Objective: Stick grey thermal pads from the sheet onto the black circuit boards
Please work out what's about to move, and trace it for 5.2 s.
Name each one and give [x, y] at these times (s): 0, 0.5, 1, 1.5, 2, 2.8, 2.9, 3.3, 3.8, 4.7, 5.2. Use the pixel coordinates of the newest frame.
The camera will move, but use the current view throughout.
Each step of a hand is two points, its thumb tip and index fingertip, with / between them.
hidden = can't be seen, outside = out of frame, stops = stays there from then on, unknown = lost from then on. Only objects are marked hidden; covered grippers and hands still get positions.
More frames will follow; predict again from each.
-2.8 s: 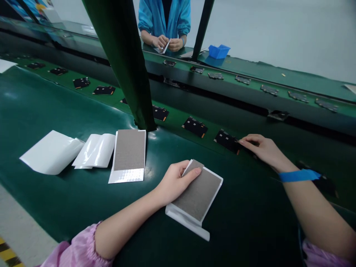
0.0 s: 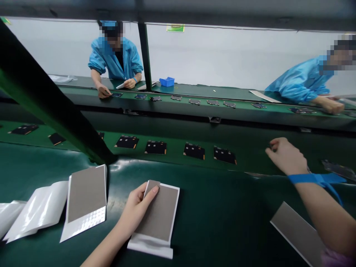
grey thermal pad sheet with curled white backing: [157, 217] [157, 215] [161, 222] [163, 229] [164, 228] [164, 227] [165, 227] [165, 226] [162, 229] [165, 230] [165, 232]
black circuit board: [275, 148] [251, 168] [251, 168] [251, 168] hidden hidden hidden hidden hidden hidden hidden
black circuit board: [225, 155] [236, 151] [282, 164] [282, 164] [282, 164] [282, 164] [282, 164] [282, 164] [282, 164] hidden hidden
black circuit board: [194, 151] [194, 151] [194, 151] [194, 151] [194, 151] [232, 149] [236, 149] [211, 164] stops
black circuit board: [156, 148] [156, 148] [156, 148] [156, 148] [156, 148] [156, 148] [156, 148] [156, 148] [156, 148] [156, 148] [212, 159]
left hand: [159, 187]/[156, 197] [156, 186]/[158, 195] [160, 192]/[162, 201] [163, 195]/[165, 205] [165, 194]/[165, 206] [165, 195]/[166, 206] [165, 195]/[166, 206] [165, 196]/[167, 204] [165, 197]/[167, 208] stops
right hand: [256, 147]/[264, 147] [237, 147]/[244, 145] [162, 186]/[167, 188] [166, 185]/[174, 191] [228, 149]/[228, 153] unknown

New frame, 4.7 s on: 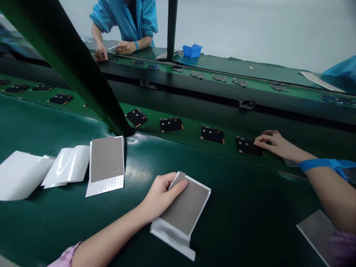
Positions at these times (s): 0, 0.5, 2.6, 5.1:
black circuit board: [250, 146] [262, 147] outside hidden
black circuit board: [212, 134] [212, 134] hidden outside
black circuit board: [171, 125] [171, 125] [171, 125] [270, 143]
left hand: [188, 179]/[186, 190] [188, 180]/[185, 191] [189, 181]/[183, 193] [187, 179]/[186, 181]
right hand: [254, 142]/[255, 144] [266, 144]/[278, 144] unknown

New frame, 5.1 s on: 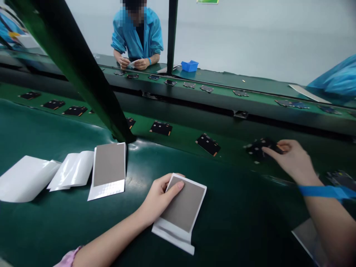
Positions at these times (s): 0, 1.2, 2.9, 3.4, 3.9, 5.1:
black circuit board: [261, 150] [344, 180] [344, 180] [344, 180] [344, 180] hidden
black circuit board: [208, 144] [208, 144] [208, 144] [208, 144] [274, 156] [300, 168]
right hand: [260, 146]/[269, 146] [190, 182]/[189, 191] unknown

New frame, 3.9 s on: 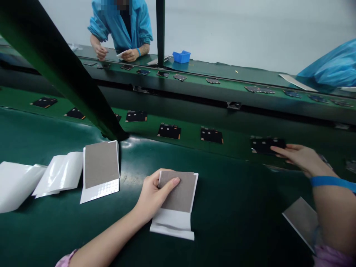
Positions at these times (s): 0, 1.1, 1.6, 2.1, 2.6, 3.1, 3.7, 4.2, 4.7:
black circuit board: [268, 145] [295, 156] stops
black circuit board: [211, 135] [211, 135] [211, 135] [232, 140] [251, 145] [295, 160] stops
black circuit board: [169, 131] [169, 131] [169, 131] [169, 131] [169, 131] [169, 131] [169, 131] [169, 131] [239, 145]
right hand: [270, 145]/[278, 145] [215, 152]/[218, 157] [241, 134]/[241, 139] unknown

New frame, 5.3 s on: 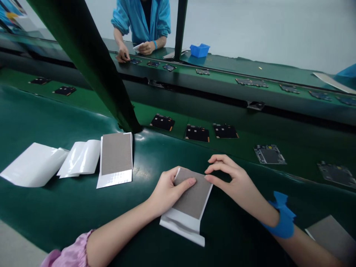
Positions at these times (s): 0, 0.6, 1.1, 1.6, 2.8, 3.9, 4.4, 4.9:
black circuit board: [225, 131] [225, 131] [225, 131] [254, 137] hidden [326, 172] stops
black circuit board: [197, 133] [197, 133] [197, 133] [197, 133] [197, 133] hidden [339, 176] [339, 176]
right hand: [205, 172]/[207, 176] [236, 135]/[238, 140] [246, 130]/[246, 133] [256, 137]/[267, 141] [248, 142]/[249, 147] unknown

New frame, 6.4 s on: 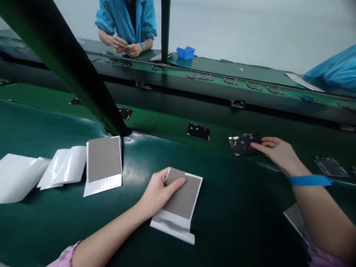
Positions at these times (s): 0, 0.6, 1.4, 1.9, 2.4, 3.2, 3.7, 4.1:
grey thermal pad sheet with curled white backing: [179, 200] [178, 201] [179, 201] [180, 201] [179, 200] [176, 200] [165, 178] [166, 178]
black circuit board: [245, 144] [249, 151] [249, 151] [249, 151] [249, 151] [249, 151] hidden hidden
black circuit board: [199, 131] [199, 131] [199, 131] [199, 131] [210, 139] [230, 152] stops
left hand: [185, 177]/[181, 181] [185, 178]/[179, 183] [185, 178]/[180, 183] [185, 178]/[180, 183] [186, 178]/[179, 184] [181, 175]/[174, 182] [164, 157]/[165, 159] [163, 154]/[162, 161]
right hand: [251, 142]/[260, 142] [186, 168]/[187, 175] [230, 132]/[230, 136] [232, 132]/[233, 139] unknown

